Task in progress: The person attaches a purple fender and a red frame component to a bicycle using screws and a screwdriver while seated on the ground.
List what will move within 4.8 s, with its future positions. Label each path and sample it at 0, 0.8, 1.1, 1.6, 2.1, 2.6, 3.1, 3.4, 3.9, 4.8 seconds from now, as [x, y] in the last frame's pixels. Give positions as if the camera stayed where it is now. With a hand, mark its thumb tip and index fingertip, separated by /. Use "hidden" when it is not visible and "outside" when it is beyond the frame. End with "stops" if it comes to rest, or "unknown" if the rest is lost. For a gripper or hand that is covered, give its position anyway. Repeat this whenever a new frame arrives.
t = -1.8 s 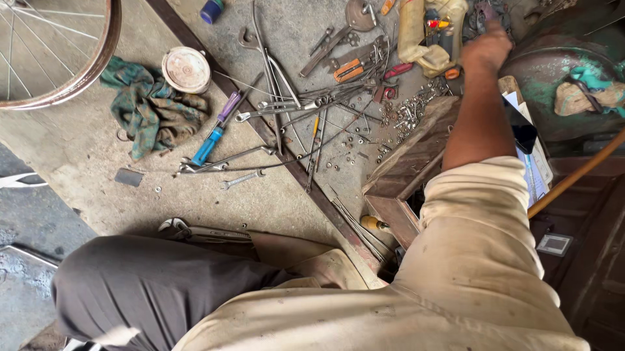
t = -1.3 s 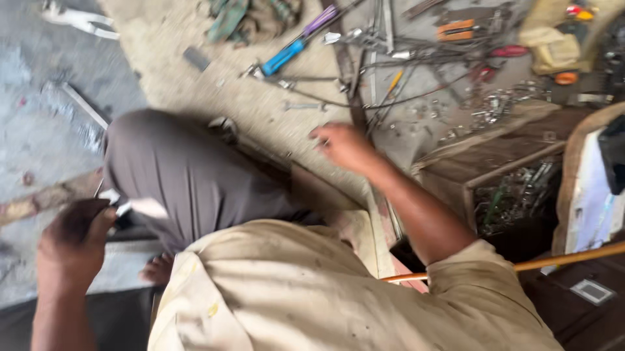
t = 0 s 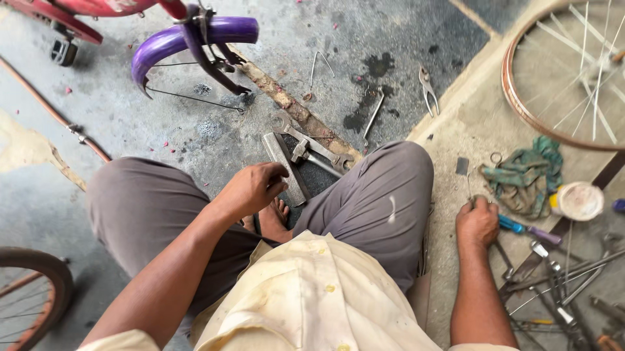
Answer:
purple fender: [181, 37] [181, 37] [181, 37] [181, 37] [181, 37] [181, 37] [181, 37] [142, 70] [152, 67] [146, 66]
red bicycle frame with handlebar: [112, 6] [112, 6] [112, 6] [112, 6] [112, 6] [112, 6] [112, 6] [112, 6] [50, 11] [38, 5]
left hand: [283, 185]/[284, 175] [281, 196]/[280, 182] [297, 197]/[298, 183] [300, 197]/[301, 183] [347, 181]/[343, 171] [276, 164]/[279, 157] [215, 116]/[217, 112] [175, 42]/[174, 36] [193, 29]/[191, 24] [180, 30]/[184, 22]
right hand: [467, 205]/[477, 200] [493, 175]/[501, 168] [490, 173]/[497, 164] [487, 179]/[499, 171] [366, 180]/[367, 166] [284, 171]/[271, 151] [247, 119]/[234, 91] [207, 51]/outside [208, 49]/[208, 10] [207, 47]/[207, 8]

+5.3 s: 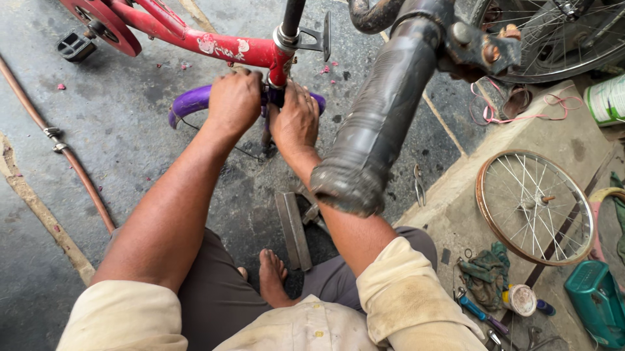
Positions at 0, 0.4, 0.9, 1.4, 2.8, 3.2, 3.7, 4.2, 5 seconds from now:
purple fender: [199, 98] [198, 98] [200, 101] [199, 103] [204, 103] [204, 103] [201, 103] [300, 98] [236, 97]
red bicycle frame with handlebar: [225, 47] [221, 46] [223, 47] [225, 50] [221, 51] [221, 52] [217, 52] [177, 36] [262, 73]
left hand: [254, 87]/[254, 87] [253, 87]/[253, 83] [250, 88]/[250, 86] [247, 92]/[251, 91] [247, 92]/[248, 93] [247, 92]/[248, 91] [249, 91]/[252, 91] [251, 88]/[250, 90] [254, 115]/[251, 101]
right hand: [272, 105]/[288, 80] [270, 105]/[285, 80] [268, 106]/[283, 77] [269, 110]/[284, 75] [267, 112]/[279, 80] [267, 113]/[277, 82] [268, 112]/[279, 79] [257, 98]/[268, 68] [389, 246]/[390, 239]

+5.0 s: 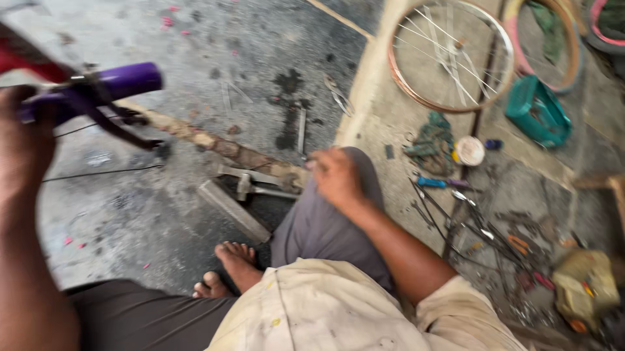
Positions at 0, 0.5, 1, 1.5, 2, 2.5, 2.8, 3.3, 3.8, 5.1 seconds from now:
purple fender: [88, 93] [66, 83] [41, 71] [13, 59] [13, 59] [66, 64] [35, 113] [30, 118] [31, 106] outside
red bicycle frame with handlebar: [24, 57] hidden hidden hidden outside outside outside outside outside outside
small metal spanner: hidden hidden hidden hidden [223, 174] outside outside outside outside hidden
left hand: [69, 115]/[50, 100] [221, 224]/[211, 214] [210, 224]/[201, 212] [122, 195]/[113, 177] [214, 189]/[193, 146] outside outside outside [31, 112]/outside outside
right hand: [316, 164]/[314, 157] [399, 191]/[400, 186] [396, 183]/[401, 178] [391, 177]/[402, 172] [246, 165]/[235, 157] [45, 72]/[30, 38] [43, 77]/[32, 48] [48, 71]/[25, 41] [44, 68]/[28, 55] [43, 65]/[22, 40]

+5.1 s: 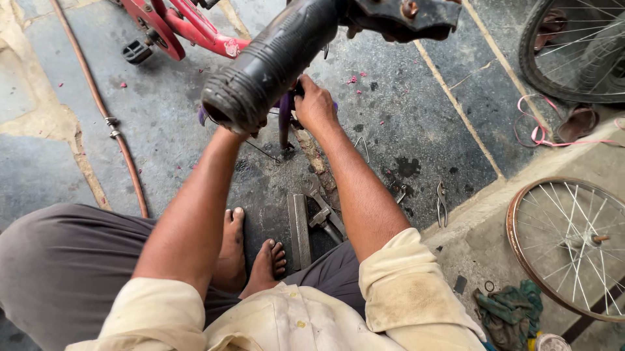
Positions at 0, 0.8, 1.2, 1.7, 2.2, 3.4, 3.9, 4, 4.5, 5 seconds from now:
purple fender: [205, 113] [235, 97] [228, 98] [219, 99] [218, 102] [220, 102] [258, 99] [255, 96] [255, 99] [261, 95]
red bicycle frame with handlebar: [230, 48] [244, 47] [243, 49] [241, 46] [239, 53] [230, 51] [234, 53] [232, 51] [225, 59] [224, 56]
small metal spanner: hidden hidden hidden hidden hidden hidden [256, 100] [267, 94] [262, 95] [257, 96]
left hand: [258, 98]/[257, 85] [280, 120]/[275, 104] [269, 84]/[273, 89] [282, 116]/[283, 111] [268, 84]/[275, 85] [266, 89]/[268, 99] [258, 107]/[255, 80] [264, 107]/[270, 89] [273, 100]/[273, 105] [253, 113]/[258, 93]

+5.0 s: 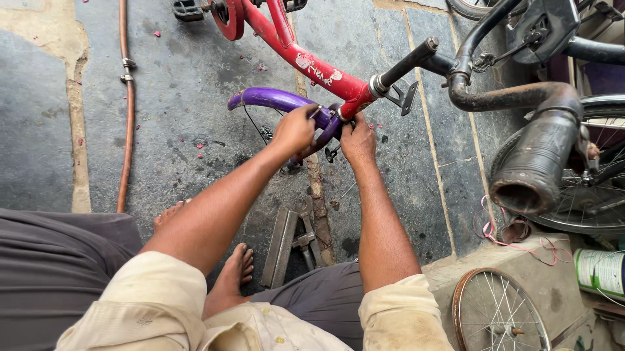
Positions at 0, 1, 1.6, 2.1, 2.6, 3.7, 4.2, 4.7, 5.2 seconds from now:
purple fender: [273, 98] [278, 98] [284, 100] [275, 98] [287, 101] [286, 101] [294, 102] [283, 100] [294, 104]
small metal spanner: [314, 112] [333, 111] [328, 115] [324, 114] [319, 113] [336, 112] stops
left hand: [306, 126]/[314, 109] [323, 125]/[330, 120] [319, 132]/[330, 109] [331, 119]/[327, 129] [321, 119]/[323, 94] [327, 125]/[333, 117] [326, 133]/[336, 107] [335, 123]/[330, 131] [330, 137]/[335, 110]

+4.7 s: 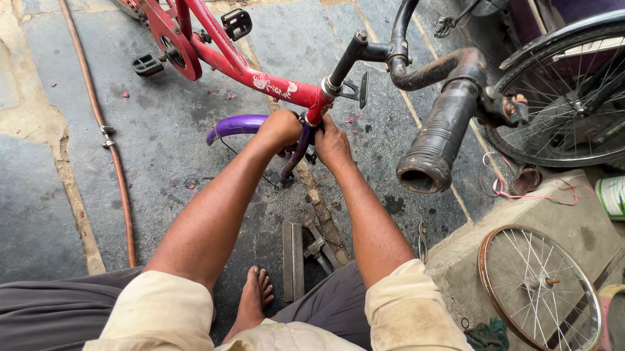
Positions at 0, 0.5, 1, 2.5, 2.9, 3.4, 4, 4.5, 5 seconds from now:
purple fender: [244, 124] [256, 125] [242, 122] [255, 120] [248, 121] [259, 119] [248, 121] [258, 119] [248, 119]
left hand: [299, 132]/[297, 141] [299, 147]/[297, 120] [301, 127]/[302, 138] [288, 136]/[286, 114] [299, 131]/[297, 128] [299, 140]/[298, 116] [300, 134]/[297, 142] [295, 142]/[292, 117] [300, 131]/[298, 142]

